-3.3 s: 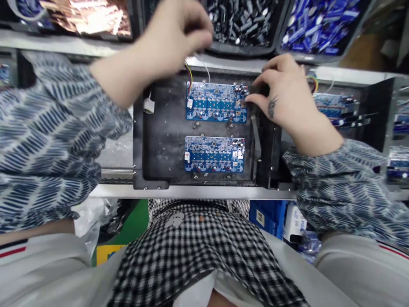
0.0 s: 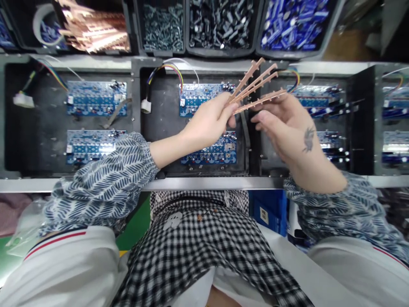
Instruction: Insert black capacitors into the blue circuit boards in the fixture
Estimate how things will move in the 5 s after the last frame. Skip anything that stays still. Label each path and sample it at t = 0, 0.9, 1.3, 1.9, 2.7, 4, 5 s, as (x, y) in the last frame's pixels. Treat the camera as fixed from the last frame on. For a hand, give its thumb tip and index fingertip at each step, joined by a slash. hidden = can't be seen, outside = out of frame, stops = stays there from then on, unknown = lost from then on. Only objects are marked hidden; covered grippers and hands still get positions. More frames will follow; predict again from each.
bunch of copper strips: (251, 88) (85, 33) (164, 64) (164, 35) (161, 80) (266, 91) (238, 93)
toothed copper strip: (261, 101) (196, 98) (195, 97) (255, 95) stops
toothed copper strip: hidden hidden hidden (207, 81) (207, 108) hidden hidden
toothed copper strip: hidden hidden hidden hidden hidden (299, 101) (268, 105)
left hand: (237, 103)/(233, 116) (102, 49)/(121, 67) (160, 80)/(169, 89) (158, 72)/(167, 82) (156, 95)/(166, 99) (255, 110)/(264, 120) (237, 110)/(240, 117)
right hand: (255, 115)/(259, 103) (202, 99)/(199, 102) (199, 99)/(201, 105) (200, 76)/(200, 81) (207, 110)/(203, 113) (292, 106)/(285, 101) (250, 131)/(245, 117)

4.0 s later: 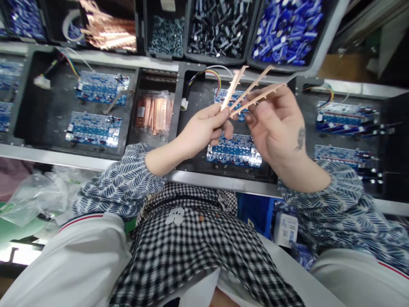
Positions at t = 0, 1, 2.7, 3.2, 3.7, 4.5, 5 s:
bunch of copper strips: (240, 91) (218, 93) hidden hidden hidden hidden hidden
toothed copper strip: (258, 99) (244, 107) (234, 145) stops
handful of black capacitors: hidden hidden hidden (251, 112) (241, 135) (242, 136) (249, 140)
left hand: (231, 109)/(239, 119) (218, 109)/(219, 114) outside (257, 99)/(262, 105) (256, 120)/(252, 130) (268, 110)/(263, 139) (257, 127)/(263, 130)
right hand: (254, 104)/(255, 102) (227, 129)/(224, 115) (230, 154)/(223, 159) (253, 119)/(255, 97) (263, 107)/(259, 107) (256, 110)/(254, 105) (269, 109)/(277, 110)

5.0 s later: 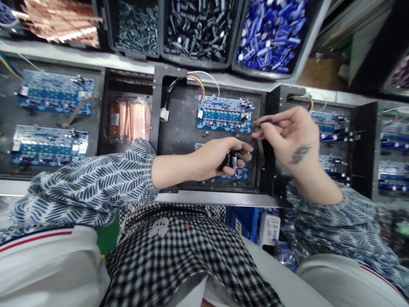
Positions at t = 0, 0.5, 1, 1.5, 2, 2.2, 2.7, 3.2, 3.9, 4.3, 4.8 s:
handful of black capacitors: (235, 159) (232, 159) (233, 156) (233, 155) (235, 154) (235, 150) (231, 156) (229, 174) (222, 185) (224, 196) (225, 197)
black capacitor: (258, 126) (243, 128) stops
black capacitor: hidden hidden hidden (242, 145) (250, 120) (249, 119) (245, 118) stops
black capacitor: hidden hidden hidden hidden hidden hidden (238, 157) (251, 124) (247, 127) (247, 131) (247, 131)
black capacitor: hidden hidden hidden hidden hidden hidden hidden hidden hidden (238, 181) (240, 164)
left hand: (242, 144)/(249, 150) (241, 149)/(247, 156) (241, 144)/(239, 154) (240, 145)/(239, 152) (243, 154)/(243, 154) (244, 155)/(242, 151) (238, 163)/(240, 161) (235, 161)/(236, 176) (227, 171)/(231, 174) (234, 184)/(237, 188) (233, 184)/(235, 191)
right hand: (254, 126)/(262, 126) (249, 128)/(242, 129) (248, 129)/(241, 132) (245, 144)/(241, 138) (252, 121)/(249, 121) (249, 122)/(249, 122) (244, 161)/(237, 159) (249, 130)/(251, 127) (247, 130)/(250, 129) (240, 182)/(237, 179) (240, 167)/(239, 164)

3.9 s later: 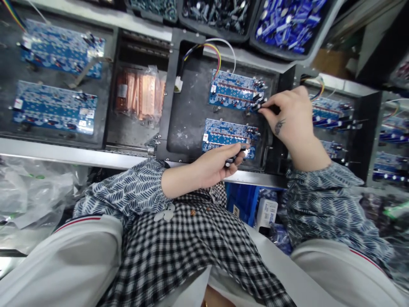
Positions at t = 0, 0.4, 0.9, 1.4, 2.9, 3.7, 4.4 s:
handful of black capacitors: (233, 159) (233, 169) (234, 171) (232, 183) (241, 178) (238, 174) (242, 124)
black capacitor: hidden (249, 156) (249, 143) stops
left hand: (239, 146)/(244, 147) (244, 159)/(248, 160) (243, 158)/(246, 165) (245, 177)/(245, 171) (247, 174)/(244, 180) (241, 170)/(241, 175) (257, 115)/(256, 127)
right hand: (258, 109)/(261, 109) (252, 156)/(248, 153) (249, 144)/(247, 144) (256, 158)/(251, 156) (251, 155)/(253, 155) (251, 160)/(246, 156) (257, 150)/(253, 148)

